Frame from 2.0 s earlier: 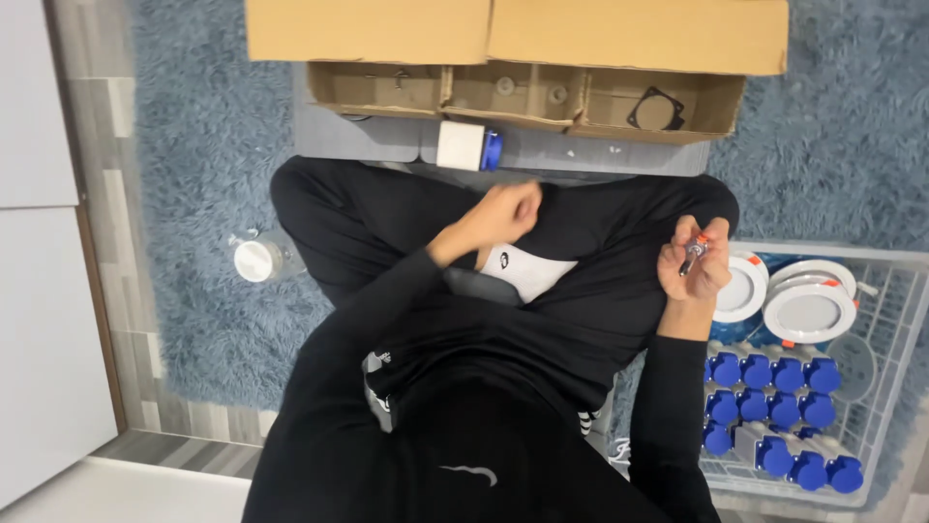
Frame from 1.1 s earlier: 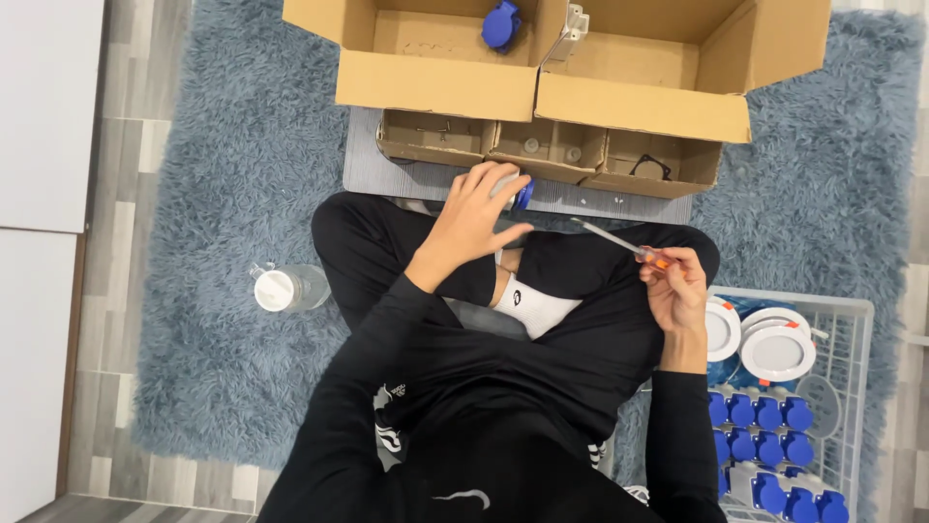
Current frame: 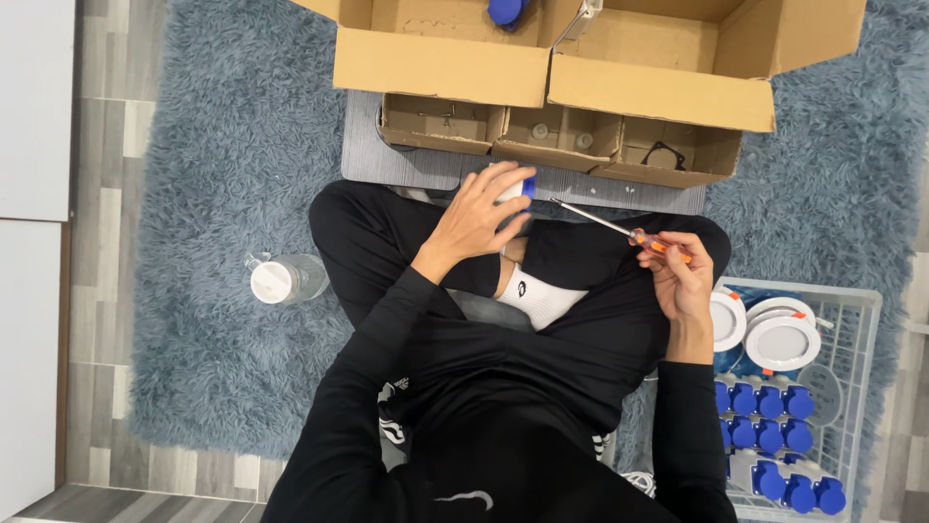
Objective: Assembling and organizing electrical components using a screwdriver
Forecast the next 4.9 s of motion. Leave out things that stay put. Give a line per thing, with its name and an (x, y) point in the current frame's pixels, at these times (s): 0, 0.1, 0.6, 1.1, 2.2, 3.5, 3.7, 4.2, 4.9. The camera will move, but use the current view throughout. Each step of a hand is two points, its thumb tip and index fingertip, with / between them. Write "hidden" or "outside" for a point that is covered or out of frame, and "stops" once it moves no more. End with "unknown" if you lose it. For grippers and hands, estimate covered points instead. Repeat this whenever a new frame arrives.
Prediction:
orange-handled screwdriver: (624, 232) (624, 231) (626, 235) (627, 232) (533, 336) (533, 315) (533, 315) (533, 315) (526, 310)
blue socket with flip lid: (528, 186) (531, 183) (528, 181) (531, 183) (535, 181) (550, 236) (549, 232) (507, 199) (476, 192)
black rubber gasket: hidden hidden hidden hidden hidden (568, 236) (574, 231) (717, 210) (677, 147)
left hand: (528, 209)/(530, 202) (526, 205)/(530, 203) (520, 204)/(532, 199) (528, 199)/(531, 200) (521, 192)/(536, 163) (561, 260)/(560, 221) (562, 256)/(551, 219) (510, 211)/(502, 179) (450, 180)/(471, 151)
right hand: (675, 248)/(667, 233) (675, 248)/(667, 233) (674, 252)/(667, 236) (676, 250)/(669, 235) (565, 342)/(559, 330) (573, 211)/(567, 198) (590, 205)/(580, 207) (688, 180)/(684, 168) (538, 319)/(534, 304)

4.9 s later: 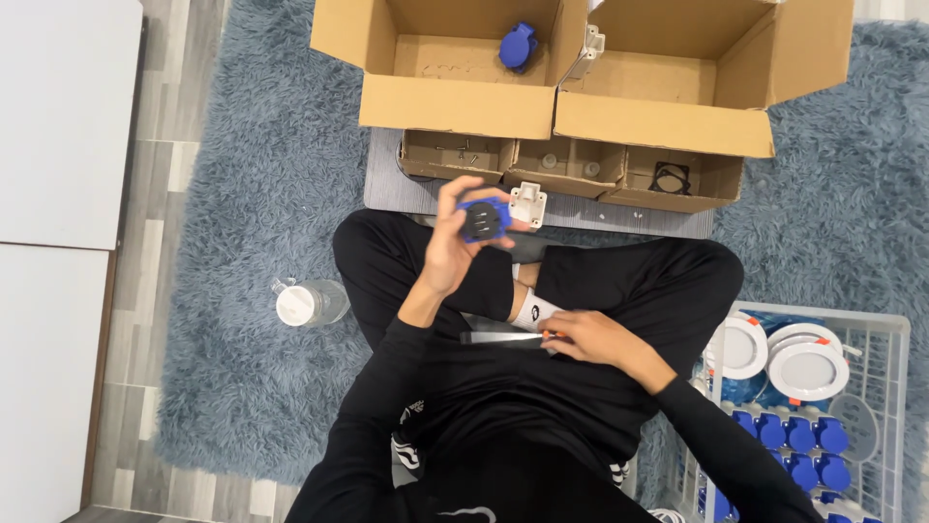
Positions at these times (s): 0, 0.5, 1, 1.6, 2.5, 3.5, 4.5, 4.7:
orange-handled screwdriver: (534, 336) (591, 279) (583, 286) (579, 286) (557, 301) (554, 304) (546, 311) (545, 306)
blue socket with flip lid: (483, 219) (468, 224) (481, 238) (484, 238) (477, 243) stops
left hand: (459, 208)/(478, 182) (448, 205)/(465, 200) (508, 228)/(506, 225) (510, 225)/(504, 231) (504, 223)/(492, 244) stops
right hand: (547, 346)/(543, 331) (600, 313)/(601, 274) (596, 308)/(600, 289) (595, 303)/(601, 288) (575, 321)/(565, 308) (580, 318)/(557, 311) (567, 321)/(547, 326) (565, 322)/(548, 312)

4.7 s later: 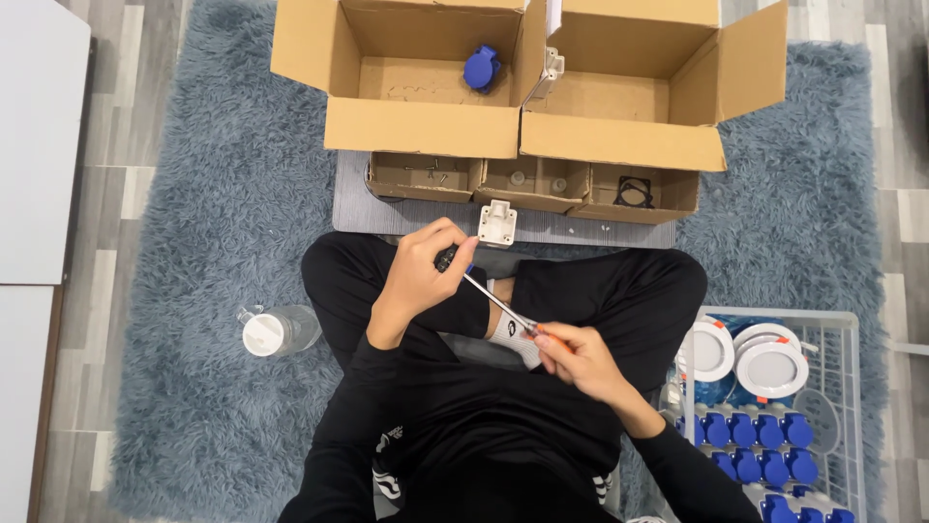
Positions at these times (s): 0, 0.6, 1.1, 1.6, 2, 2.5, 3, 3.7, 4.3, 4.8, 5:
orange-handled screwdriver: (523, 323) (528, 319) (516, 321) (518, 327) (545, 347) (538, 352) stops
blue socket with flip lid: (449, 259) (448, 258) (446, 260) (439, 270) (422, 260) (483, 291) (508, 308) (510, 317) (514, 298) stops
left hand: (475, 238)/(466, 259) (472, 237)/(464, 257) (466, 236)/(457, 260) (459, 251)/(454, 268) (458, 274)/(433, 249) (486, 272)/(494, 276) (500, 274)/(522, 290) (505, 283)/(521, 302) (529, 317)/(528, 275) (514, 305)/(519, 276) (521, 311)/(521, 273)
right hand: (543, 337)/(525, 329) (541, 338)/(536, 315) (535, 340)/(526, 339) (540, 341)/(527, 342) (560, 356)/(560, 347) (506, 331)/(512, 289) (498, 329)/(517, 286) (510, 338)/(525, 299) (530, 304)/(533, 274) (523, 313)/(524, 283) (526, 312)/(533, 272)

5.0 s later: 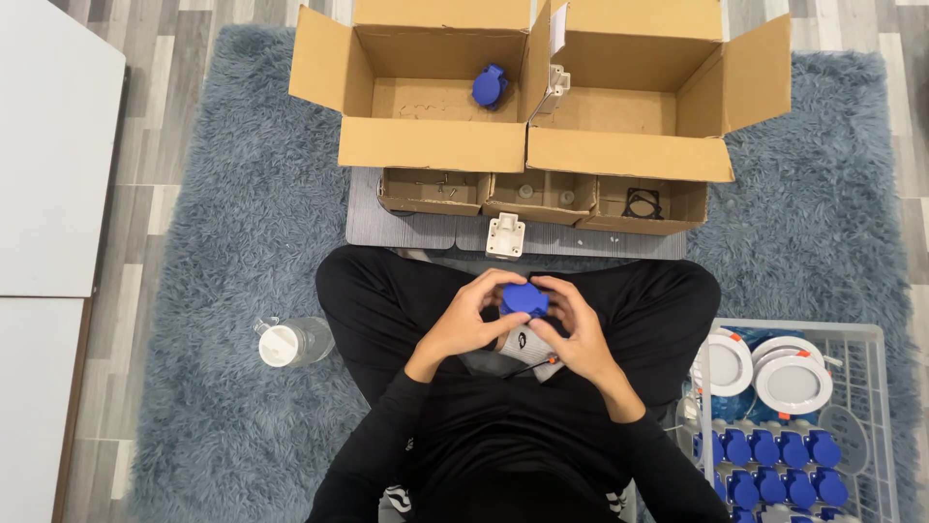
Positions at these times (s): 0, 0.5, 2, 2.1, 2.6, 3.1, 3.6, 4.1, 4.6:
white square socket housing: (505, 235) (505, 235) (505, 235) (505, 235) (509, 240) (518, 253) (529, 253) (524, 257) (522, 256)
small silver screw: (579, 241) (579, 241) (579, 241) (579, 241) (572, 253) (543, 254) hidden hidden hidden
right hand: (531, 320)/(538, 280) (531, 323)/(531, 298) (571, 284)/(577, 260) (577, 274)/(584, 254) (572, 262)/(573, 253) (549, 260)/(549, 252) (532, 252)/(526, 244) stops

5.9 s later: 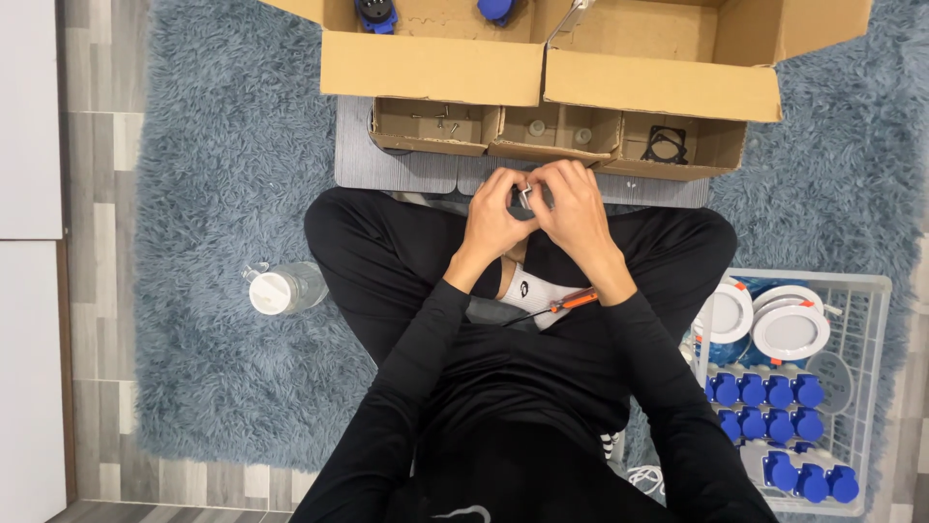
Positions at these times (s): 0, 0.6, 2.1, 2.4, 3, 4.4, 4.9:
left hand: (549, 215)/(526, 192) (549, 214)/(526, 193) (551, 218)/(527, 195) (555, 219)/(525, 196) (551, 217)/(525, 194) (549, 217)/(524, 189) (554, 223)/(549, 162)
right hand: (536, 184)/(531, 182) (535, 184)/(530, 182) (538, 187)/(532, 185) (537, 189)/(532, 186) (538, 186)/(533, 187) (555, 187)/(555, 186) (582, 195)/(584, 187)

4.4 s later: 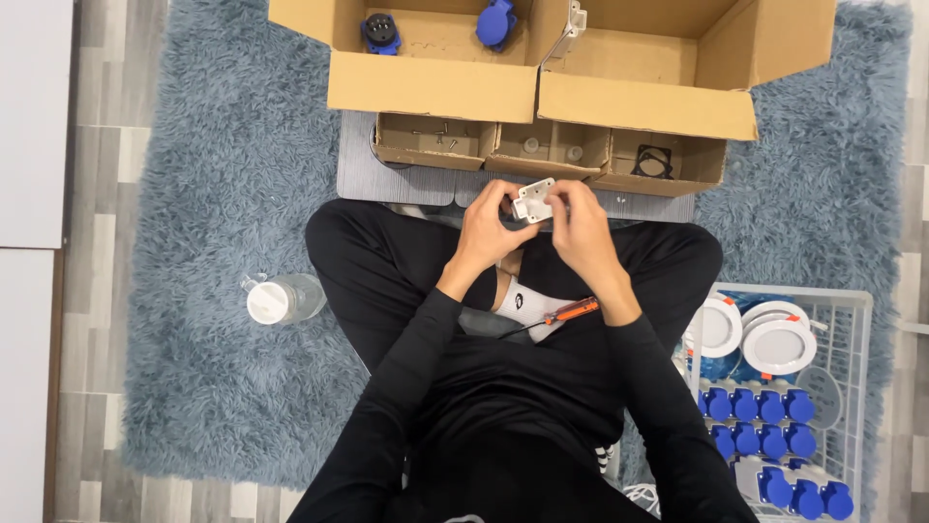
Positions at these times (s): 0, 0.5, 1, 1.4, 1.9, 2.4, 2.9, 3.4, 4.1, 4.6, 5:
left hand: (544, 228)/(520, 201) (548, 233)/(543, 175) (547, 228)/(537, 179) (545, 226)/(542, 179) (548, 231)/(542, 182) (539, 223)/(540, 179) (547, 233)/(538, 185) stops
right hand: (549, 198)/(549, 198) (575, 207)/(577, 199) (582, 202)/(581, 195) (579, 203)/(578, 196) (577, 199)/(577, 194) (543, 194)/(538, 183) (535, 193)/(530, 192) stops

